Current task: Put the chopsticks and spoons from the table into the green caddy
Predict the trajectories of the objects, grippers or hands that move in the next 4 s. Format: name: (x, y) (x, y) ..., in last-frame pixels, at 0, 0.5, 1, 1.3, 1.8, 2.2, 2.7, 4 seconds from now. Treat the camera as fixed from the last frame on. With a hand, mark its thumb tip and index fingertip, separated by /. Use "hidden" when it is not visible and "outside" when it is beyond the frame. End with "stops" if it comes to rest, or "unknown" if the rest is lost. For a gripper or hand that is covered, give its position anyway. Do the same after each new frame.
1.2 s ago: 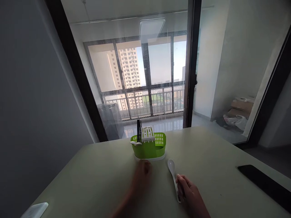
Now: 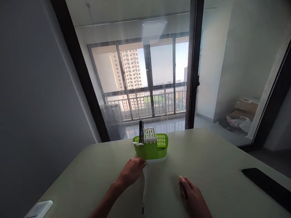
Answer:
green utensil caddy: (151, 148) (151, 148) (151, 148) (151, 148) (151, 148) (151, 148) (169, 140) (181, 139)
white soup spoon: (145, 183) (124, 133) (132, 135) (133, 139) (132, 141) (132, 141) hidden hidden
left hand: (147, 164)/(148, 168) (116, 126)/(118, 124) (129, 132)/(130, 133) (132, 137)/(133, 137) (127, 148)/(127, 144) (128, 169)/(130, 168) (127, 173)/(130, 173) (128, 177)/(131, 177)
right hand: (180, 176)/(182, 189) (180, 177)/(181, 189) (180, 176)/(181, 189) (180, 176)/(180, 189) (171, 177)/(170, 181) (163, 154)/(162, 148) (182, 146)/(181, 141) (186, 166)/(184, 167)

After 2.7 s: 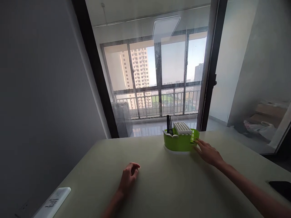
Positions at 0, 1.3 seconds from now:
green utensil caddy: (181, 140) (194, 139)
right hand: (195, 147)/(193, 142) (199, 168)/(197, 169)

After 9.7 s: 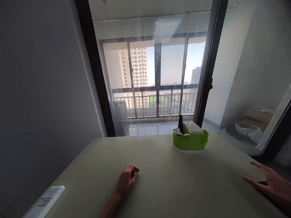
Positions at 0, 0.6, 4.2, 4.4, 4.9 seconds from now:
bunch of black chopsticks: (181, 124) (181, 124) (93, 214) (93, 216) outside
left hand: (137, 172)/(140, 173) (137, 171)/(140, 173) (108, 175)/(105, 177) stops
right hand: (243, 175)/(246, 156) (188, 130)/(197, 125) (211, 215)/(207, 208) stops

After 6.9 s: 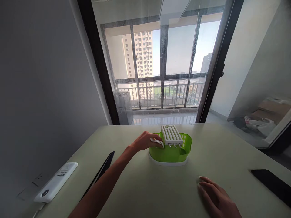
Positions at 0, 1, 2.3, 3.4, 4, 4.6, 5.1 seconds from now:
green utensil caddy: (170, 149) (170, 149) (170, 149) (170, 149) (170, 149) (170, 149) (165, 145)
bunch of white soup spoons: (157, 142) (142, 124) (118, 167) (117, 172) stops
left hand: (162, 147)/(163, 142) (139, 117)/(138, 119) (126, 158)/(121, 159) (128, 163)/(124, 156) (139, 143)/(137, 138) (176, 154)/(175, 139) (179, 153)/(177, 139)

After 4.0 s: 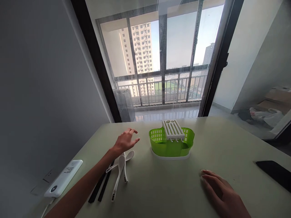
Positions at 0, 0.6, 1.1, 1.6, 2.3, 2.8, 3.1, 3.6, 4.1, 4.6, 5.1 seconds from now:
green utensil caddy: (171, 143) (171, 143) (166, 140) (128, 131) (120, 132) stops
bunch of black chopsticks: (101, 182) (101, 182) (101, 182) (101, 182) (101, 182) (101, 182) (101, 182) (101, 182) (101, 182) (101, 182) (102, 173)
left hand: (140, 139)/(138, 134) (177, 148)/(176, 134) (180, 147)/(178, 134) (128, 130)/(129, 124) (145, 171)/(146, 170) (149, 185)/(149, 191) (149, 185)/(150, 191) (149, 185)/(149, 191) (148, 186)/(149, 191) (126, 179)/(123, 170) (102, 183)/(95, 175)

